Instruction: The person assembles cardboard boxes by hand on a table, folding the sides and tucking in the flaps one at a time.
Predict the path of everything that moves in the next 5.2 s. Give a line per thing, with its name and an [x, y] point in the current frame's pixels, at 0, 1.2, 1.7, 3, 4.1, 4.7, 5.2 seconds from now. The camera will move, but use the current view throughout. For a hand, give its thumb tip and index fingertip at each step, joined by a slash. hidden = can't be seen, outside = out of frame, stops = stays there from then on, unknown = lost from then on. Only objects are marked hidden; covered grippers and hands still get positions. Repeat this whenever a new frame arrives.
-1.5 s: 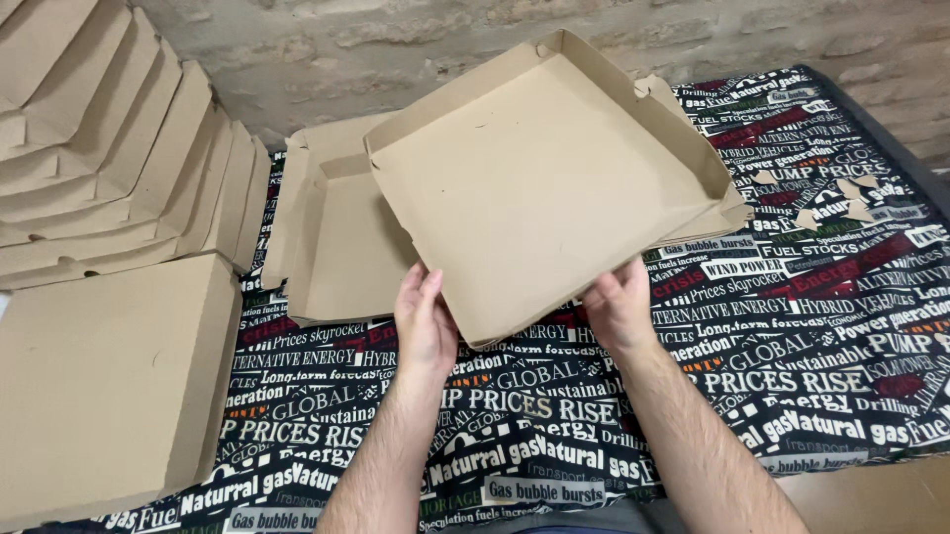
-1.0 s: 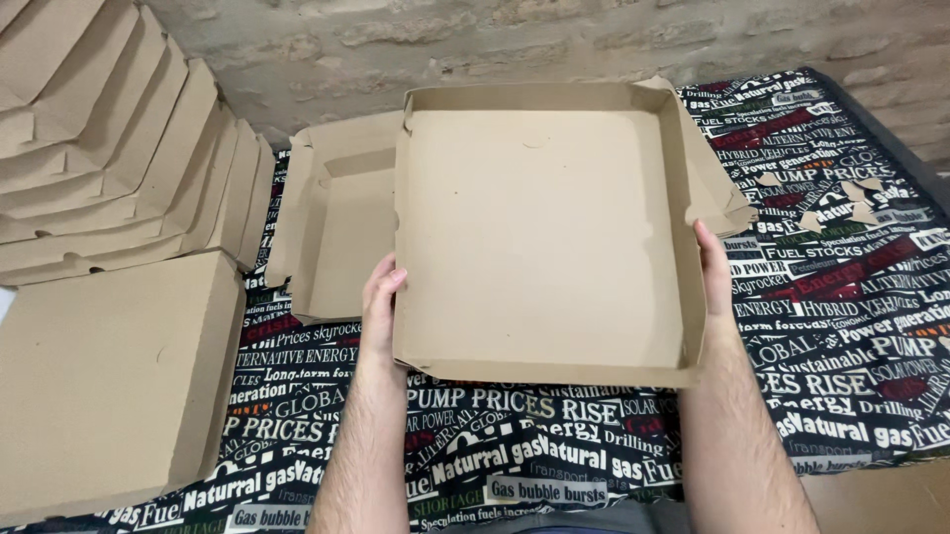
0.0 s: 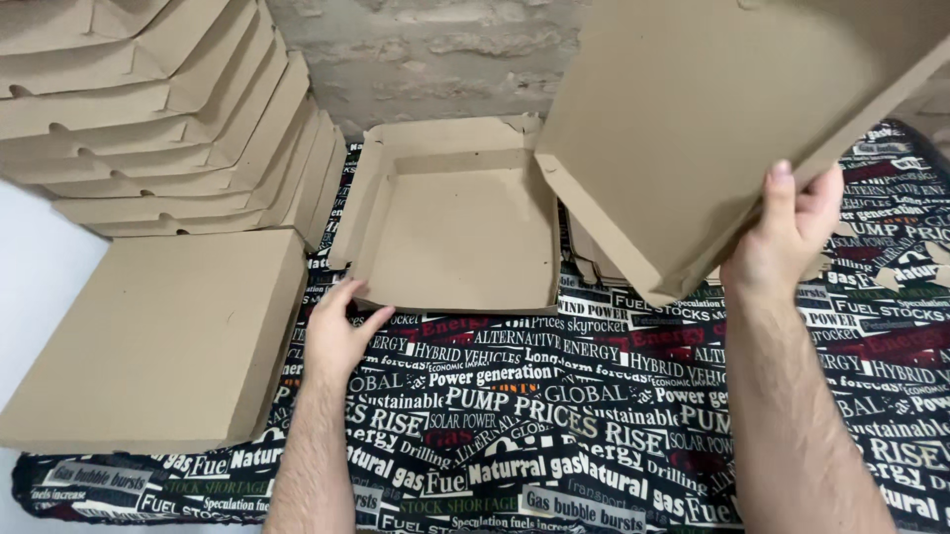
folded cardboard box lid: [727, 111] [437, 144] [406, 190] [468, 237] [317, 326] [143, 347] [122, 336]
folded cardboard box base: [457, 233] [436, 246] [428, 265] hidden hidden hidden hidden
left hand: [390, 310]/[364, 284] [392, 318]/[373, 304] [394, 320]/[375, 305] [383, 295]/[357, 280] [161, 427]/[156, 419] outside [64, 395]/[6, 405]
right hand: [780, 167]/[796, 150] [472, 177]/[471, 144] [437, 220]/[442, 199] [549, 290]/[561, 257] [529, 329]/[520, 327] [525, 333]/[517, 336] [520, 338]/[516, 339]

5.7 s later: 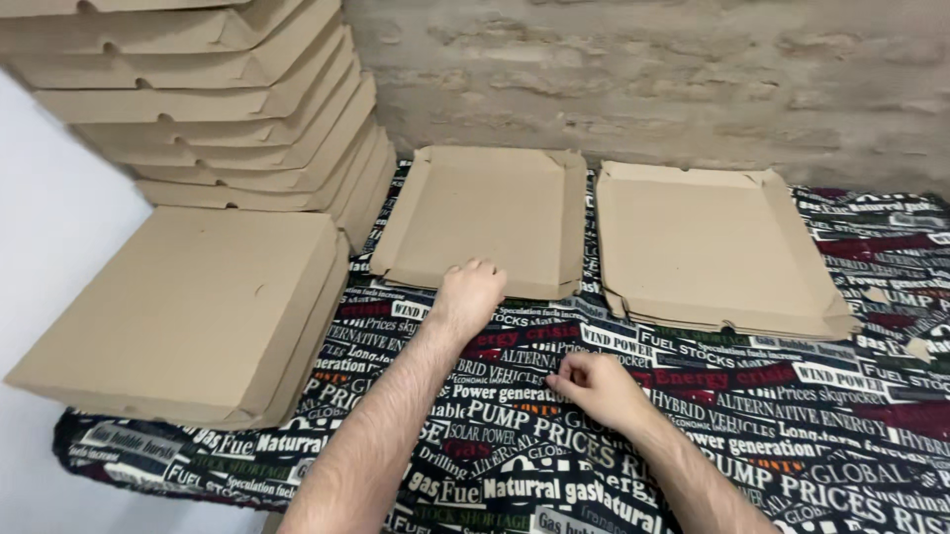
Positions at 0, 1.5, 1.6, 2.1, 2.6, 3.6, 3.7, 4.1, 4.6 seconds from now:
cardboard box base blank: [482, 220] [597, 262] [618, 255] [656, 254] [664, 256] [654, 257] [653, 255] [636, 252] [612, 292]
left hand: [503, 294]/[500, 286] [654, 313]/[651, 291] [621, 289]/[616, 278] [549, 330]/[542, 329] [552, 342]/[557, 335] [559, 339]/[559, 341] [560, 340]/[558, 342] [489, 295]/[483, 291] [473, 281]/[479, 284]
right hand: [553, 388]/[563, 392] [637, 309]/[648, 317] [649, 307]/[665, 319] [688, 305]/[695, 309] [694, 306]/[698, 304] [672, 309]/[676, 304] [670, 312]/[674, 306] [699, 309]/[699, 314] [724, 298]/[696, 309]

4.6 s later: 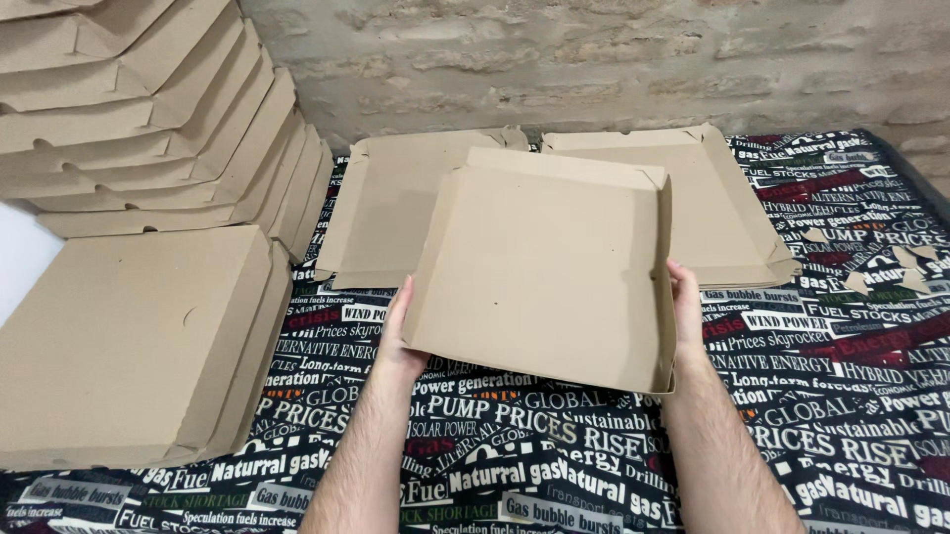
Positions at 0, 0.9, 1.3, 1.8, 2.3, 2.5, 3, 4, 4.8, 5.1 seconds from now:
cardboard box base blank: [546, 270] [521, 239] [514, 261] [515, 311] [525, 243] [514, 243] [505, 274] [523, 264] [498, 242] [462, 251]
left hand: [415, 275]/[424, 277] [425, 284]/[424, 272] [388, 275]/[405, 273] [370, 273]/[416, 272] [419, 280]/[431, 274] [400, 276]/[412, 276] [375, 265]/[399, 263] [347, 270]/[404, 255] [438, 284]/[405, 277] [387, 277]/[358, 279]
right hand: [664, 260]/[640, 273] [634, 273]/[624, 269] [697, 258]/[644, 252] [610, 287]/[627, 279] [597, 284]/[601, 274] [598, 286]/[591, 280] [687, 260]/[662, 245] [644, 266]/[643, 273] [570, 289]/[568, 323] [580, 290]/[593, 262]

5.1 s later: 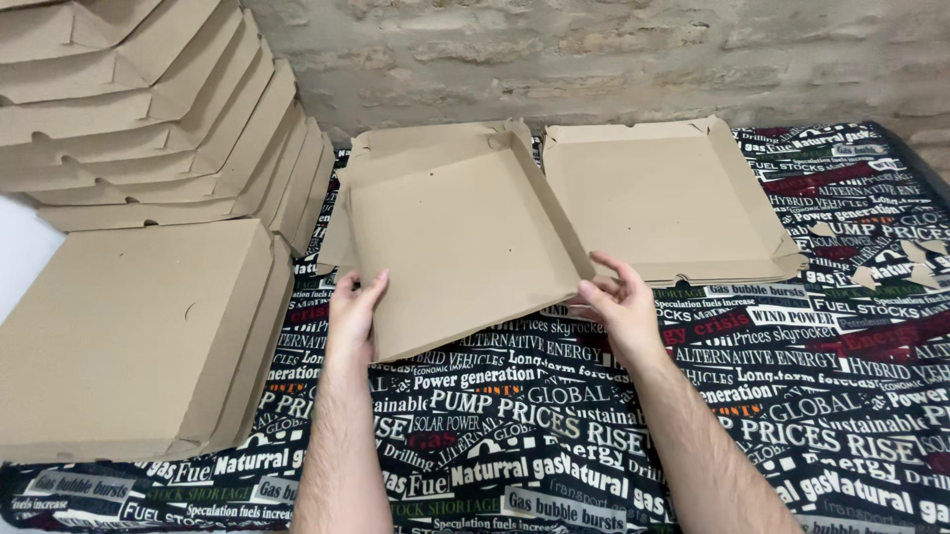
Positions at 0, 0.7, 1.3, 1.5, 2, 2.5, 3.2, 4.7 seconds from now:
cardboard box base blank: [463, 245] [429, 252] [416, 256] [374, 253] stops
cardboard box lid blank: [661, 200] [661, 200] [661, 200] [657, 200] [655, 196] [649, 197] [656, 199] [592, 276]
left hand: [388, 271]/[359, 273] [413, 280]/[387, 266] [465, 350]/[462, 343] [485, 358]/[469, 336] [496, 350]/[474, 331] [492, 346]/[474, 331] [487, 341]/[471, 329] [490, 321]/[492, 276]
right hand: [582, 285]/[595, 257] [546, 312]/[558, 295] [611, 288]/[616, 267] [626, 282]/[630, 259] [619, 275]/[617, 265] [600, 283]/[603, 268] [622, 273]/[619, 268] [546, 341]/[537, 308]

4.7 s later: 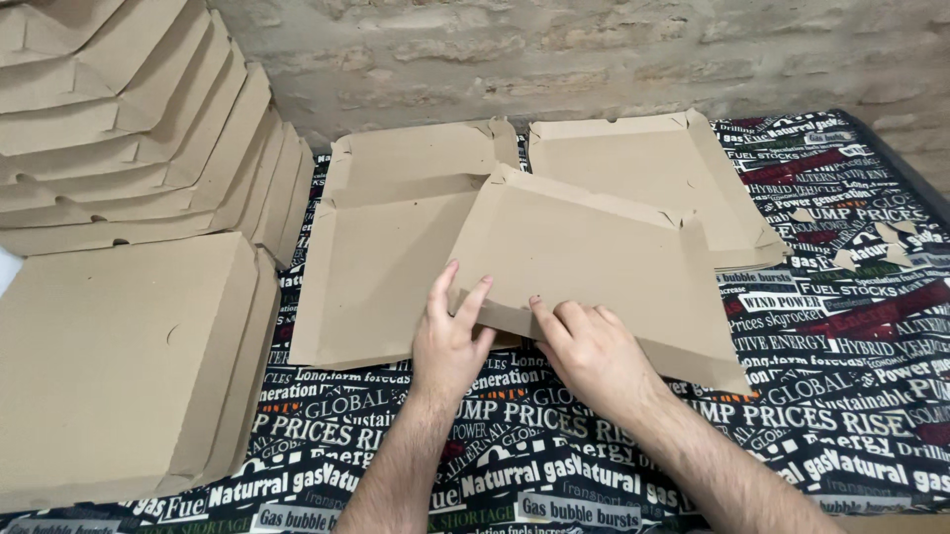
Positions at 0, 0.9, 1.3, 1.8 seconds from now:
cardboard box lid blank: [594, 274] [585, 272] [555, 265] [566, 225]
left hand: [486, 324]/[487, 278] [439, 313]/[423, 271] [429, 295]/[375, 256] [522, 376]/[499, 305]
right hand: [546, 341]/[535, 309] [732, 237]/[692, 250] [705, 228]/[679, 241] [662, 245]/[663, 257]

